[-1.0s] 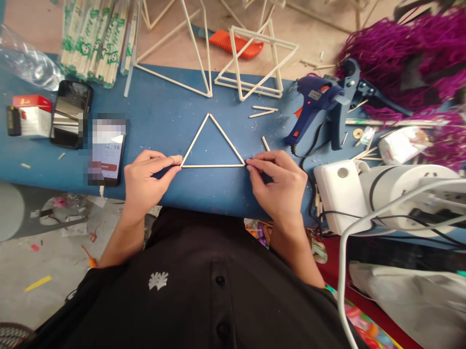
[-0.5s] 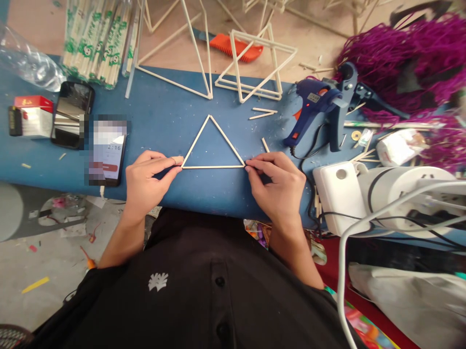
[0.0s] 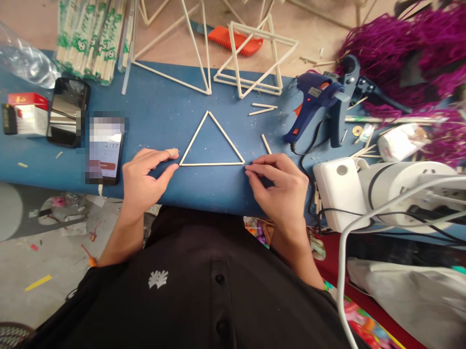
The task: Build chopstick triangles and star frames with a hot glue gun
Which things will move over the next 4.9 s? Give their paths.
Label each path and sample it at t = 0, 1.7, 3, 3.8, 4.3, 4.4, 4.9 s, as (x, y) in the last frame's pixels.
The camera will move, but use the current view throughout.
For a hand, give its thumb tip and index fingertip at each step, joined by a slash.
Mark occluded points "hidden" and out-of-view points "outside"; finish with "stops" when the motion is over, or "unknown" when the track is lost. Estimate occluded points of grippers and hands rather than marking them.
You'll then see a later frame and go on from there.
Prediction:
blue hot glue gun: (315, 98) (349, 104) (290, 146) (282, 143) (323, 141) (323, 138) (346, 131)
left hand: (175, 162)/(180, 155) (247, 199)/(243, 151) (250, 207)/(248, 149) (248, 208)/(245, 150) (245, 207)/(243, 150) stops
right hand: (250, 169)/(243, 169) (315, 131)/(315, 120) (273, 157)/(278, 153) (266, 155)/(268, 153) (309, 148)/(312, 151) (310, 146)/(322, 147) (319, 145)/(338, 132)

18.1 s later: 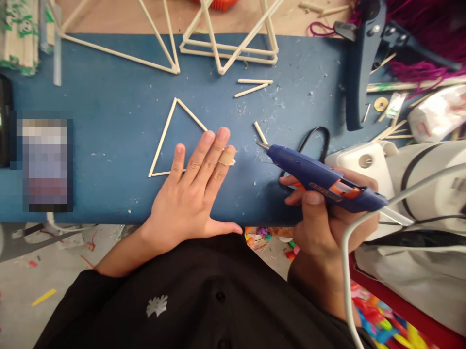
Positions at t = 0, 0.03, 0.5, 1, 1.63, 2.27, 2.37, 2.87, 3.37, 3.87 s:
blue hot glue gun: (320, 180) (321, 180) (312, 174) (299, 146) (295, 145) (292, 145) (289, 144) (289, 143) (325, 116) (362, 88)
left hand: (244, 226)/(233, 147) (244, 228)/(235, 149) (162, 201)/(159, 201) (137, 186)/(124, 177) (142, 175)/(137, 152) (144, 174)/(144, 150) (143, 174)/(144, 150) (165, 183)/(153, 144) (167, 134)/(172, 114) (166, 126)/(170, 108)
right hand: (293, 192)/(315, 172) (291, 192)/(317, 172) (296, 187)/(331, 166) (284, 159)/(304, 141) (283, 161)/(302, 141) (277, 159)/(287, 152) (280, 159)/(294, 146) (277, 158)/(296, 142) unknown

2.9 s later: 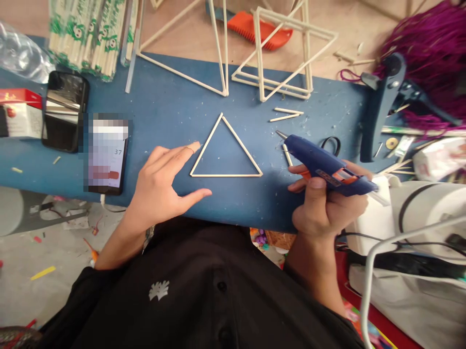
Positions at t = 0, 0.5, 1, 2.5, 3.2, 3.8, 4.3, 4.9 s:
blue hot glue gun: (322, 167) (353, 150) (386, 133) (368, 132) stops
left hand: (206, 183)/(203, 150) (219, 144)/(218, 126) (224, 140)/(218, 121) (234, 146)/(226, 121) (234, 150)/(228, 123) (197, 171)/(195, 144) (188, 174)/(189, 158) (186, 173)/(192, 159)

